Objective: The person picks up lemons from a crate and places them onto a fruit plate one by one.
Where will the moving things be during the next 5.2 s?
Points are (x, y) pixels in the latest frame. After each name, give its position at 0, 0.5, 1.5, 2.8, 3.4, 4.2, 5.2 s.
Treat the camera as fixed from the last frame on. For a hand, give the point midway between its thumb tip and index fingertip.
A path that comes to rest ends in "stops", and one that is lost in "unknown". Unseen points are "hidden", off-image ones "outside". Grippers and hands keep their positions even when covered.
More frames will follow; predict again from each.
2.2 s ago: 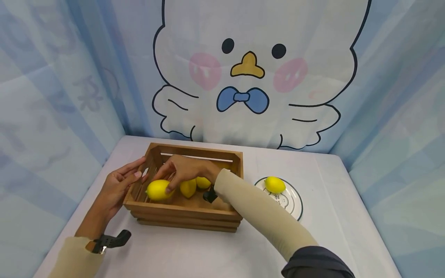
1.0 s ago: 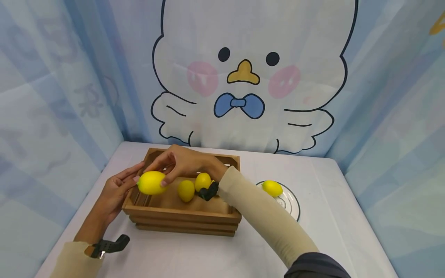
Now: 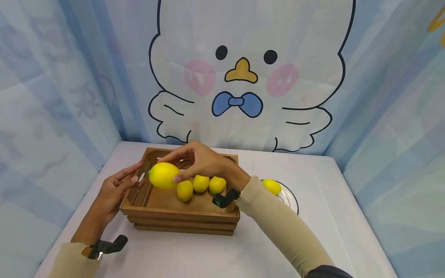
yellow lemon: (164, 175) (181, 168) (224, 165) (268, 175) (283, 181) (292, 187) (290, 196)
right hand: (169, 170) (184, 164) (227, 162) (273, 173) (286, 180) (295, 185) (293, 191)

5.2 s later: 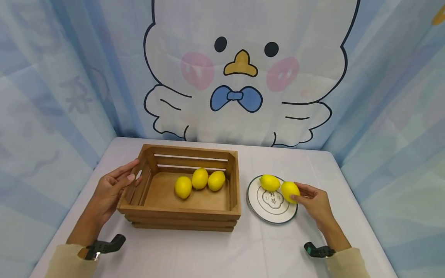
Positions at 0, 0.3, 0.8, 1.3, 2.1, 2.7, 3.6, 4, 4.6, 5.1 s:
yellow lemon: (290, 192) (289, 193) (287, 192) (284, 189) (282, 189) (281, 185) (279, 185) (278, 187) stops
right hand: (293, 187) (291, 188) (289, 188) (287, 184) (286, 187) (285, 182) (283, 181) (284, 179) (285, 169) (281, 158)

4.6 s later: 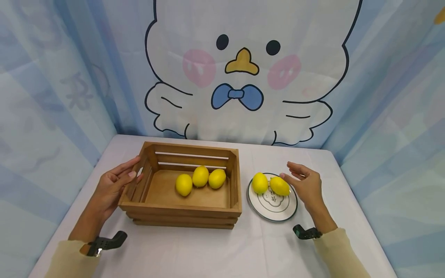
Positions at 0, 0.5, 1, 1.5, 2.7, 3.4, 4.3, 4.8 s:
right hand: (285, 167) (282, 156) (278, 150) (269, 144) (246, 137) (231, 133) (225, 126) (223, 122)

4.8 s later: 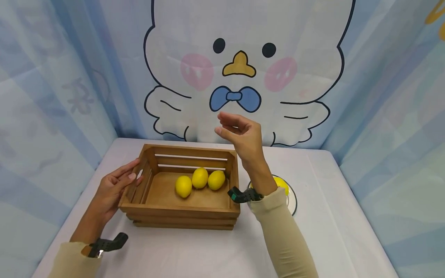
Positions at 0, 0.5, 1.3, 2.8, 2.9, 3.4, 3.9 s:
right hand: (220, 123) (213, 121) (189, 127) (169, 164) (169, 166) (170, 172) (176, 182)

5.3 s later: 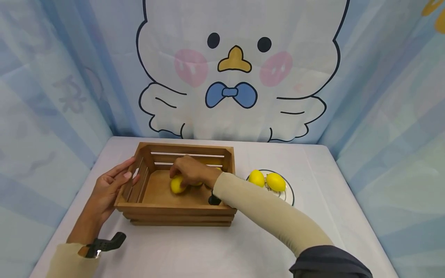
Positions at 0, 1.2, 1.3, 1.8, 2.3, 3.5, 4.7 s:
yellow lemon: (178, 184) (169, 188) (167, 188) (162, 184) (157, 179) (155, 164) (175, 144)
right hand: (178, 181) (170, 187) (168, 186) (163, 182) (158, 177) (158, 162) (177, 142)

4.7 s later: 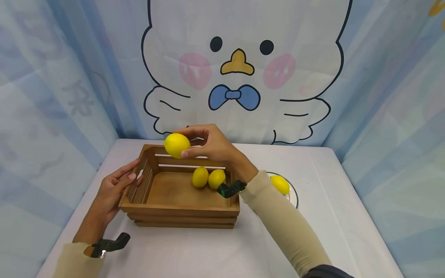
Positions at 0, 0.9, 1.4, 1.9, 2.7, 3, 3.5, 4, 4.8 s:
yellow lemon: (177, 145) (206, 148) (224, 150) (242, 153) (265, 161) (270, 166) (274, 173) (277, 180) (276, 188)
right hand: (180, 143) (210, 146) (226, 148) (244, 151) (267, 159) (273, 164) (276, 171) (278, 177) (277, 185)

